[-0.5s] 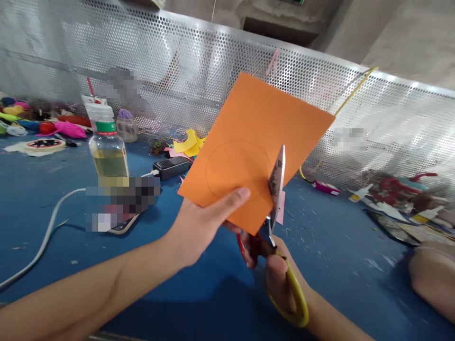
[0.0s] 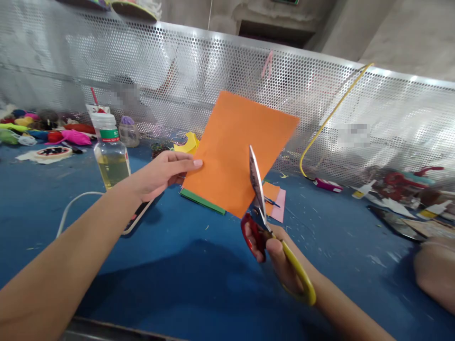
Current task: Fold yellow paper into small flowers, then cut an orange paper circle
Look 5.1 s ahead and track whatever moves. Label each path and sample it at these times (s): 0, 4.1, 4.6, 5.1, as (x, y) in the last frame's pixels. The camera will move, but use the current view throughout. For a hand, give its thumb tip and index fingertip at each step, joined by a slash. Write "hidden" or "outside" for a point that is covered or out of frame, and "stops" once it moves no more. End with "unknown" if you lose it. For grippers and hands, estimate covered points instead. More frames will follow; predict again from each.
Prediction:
orange paper with drawn circle: (238, 154) (222, 179) (217, 180) (211, 183)
scissors with yellow and red handles: (267, 229) (265, 236) (259, 232) (255, 233)
left hand: (205, 165)/(207, 168) (207, 190)/(186, 202) (204, 189)/(185, 198) unknown
right hand: (276, 242)/(253, 242) (267, 253)/(253, 249) (266, 253)/(258, 252) (262, 253)/(261, 258)

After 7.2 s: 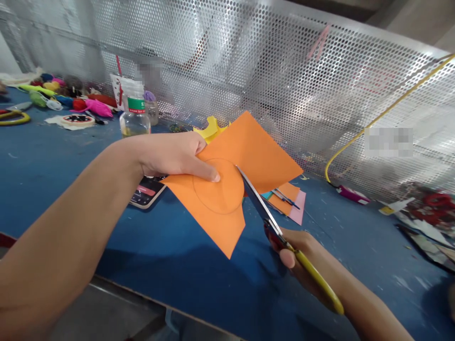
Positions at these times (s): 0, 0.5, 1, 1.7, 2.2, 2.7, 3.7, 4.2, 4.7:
orange paper with drawn circle: (229, 178) (229, 176) (257, 201) (248, 209) (245, 209) (287, 159) (284, 172) (282, 173) hidden
scissors with yellow and red handles: (277, 236) (278, 236) (290, 237) (285, 242) (286, 243) (306, 225) (302, 225) stops
left hand: (220, 180)/(207, 185) (220, 177)/(208, 183) (244, 199)/(239, 209) (239, 204)/(224, 206) (217, 143)/(217, 143) (271, 144)/(268, 143) (278, 169)/(268, 168) (277, 170)/(266, 171) unknown
right hand: (287, 257)/(286, 256) (293, 261)/(283, 255) (317, 273)/(269, 241) (309, 272)/(275, 252) (316, 272)/(284, 258) (332, 246)/(276, 234) (320, 254)/(272, 220) (323, 255)/(271, 222) (317, 250)/(273, 227)

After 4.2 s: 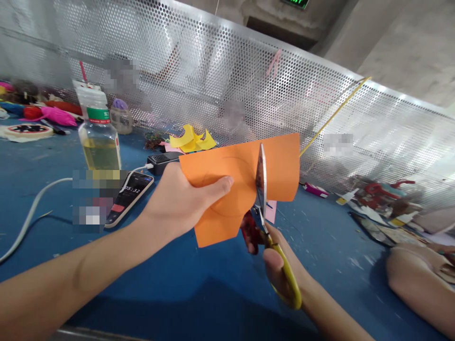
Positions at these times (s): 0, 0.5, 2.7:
orange paper with drawn circle: (238, 184) hidden (209, 184)
scissors with yellow and red handles: (264, 229) (264, 229) (254, 236)
right hand: (278, 257)/(242, 228) (275, 253)/(244, 233) (265, 254)/(255, 257)

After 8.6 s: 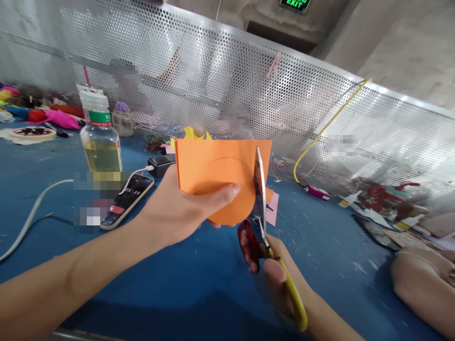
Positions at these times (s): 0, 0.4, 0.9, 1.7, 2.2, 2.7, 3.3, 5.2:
orange paper with drawn circle: (222, 177) (219, 173) (211, 171) (218, 167) (228, 184) (222, 181) (223, 181) (223, 173)
left hand: (242, 186)/(232, 182) (230, 182)/(224, 166) (222, 183)/(217, 166) (230, 181)/(227, 179) (241, 199)/(242, 191) (232, 197)/(228, 188) (229, 195)/(230, 189) (227, 188)/(219, 197)

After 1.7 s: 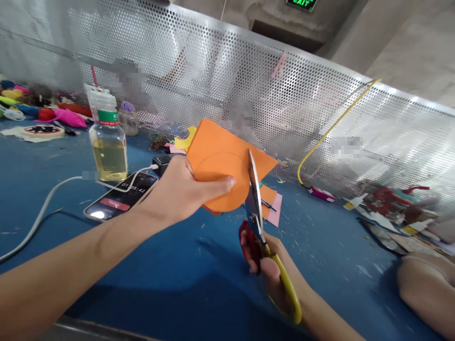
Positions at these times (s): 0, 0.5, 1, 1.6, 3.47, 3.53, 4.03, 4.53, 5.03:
orange paper with drawn circle: (225, 166) (234, 183) (228, 179) (229, 180) (229, 172) (229, 169) (237, 184) (234, 183) (229, 183)
left hand: (236, 179)/(233, 178) (248, 198)/(247, 190) (238, 195)/(233, 187) (235, 194)/(235, 188) (234, 187)/(225, 195) (236, 182)/(230, 195) (245, 199)/(235, 213) (238, 197)/(230, 212) (233, 197)/(226, 211)
right hand: (273, 264)/(246, 249) (277, 274)/(246, 243) (279, 275)/(243, 241) (276, 274)/(241, 238) (271, 258)/(250, 248) (273, 259)/(250, 248) (271, 276)/(242, 236) (273, 260)/(246, 244) (273, 261)/(250, 249)

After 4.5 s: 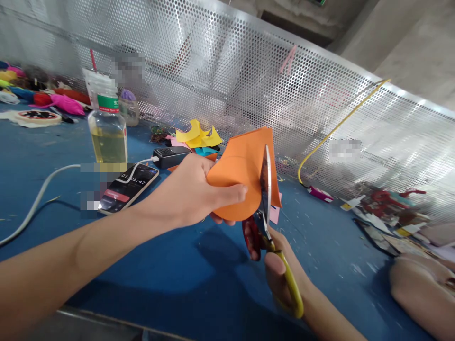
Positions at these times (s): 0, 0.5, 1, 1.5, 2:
orange paper with drawn circle: (242, 176) (237, 176) (239, 167) (246, 182) (241, 180)
left hand: (246, 190)/(237, 206) (240, 191)/(232, 204) (239, 177)/(232, 187) (247, 193)/(231, 203) (242, 192)/(210, 195)
right hand: (279, 256)/(247, 239) (279, 257)/(252, 244) (281, 257)/(249, 245) (277, 267)/(242, 231) (280, 259)/(249, 241)

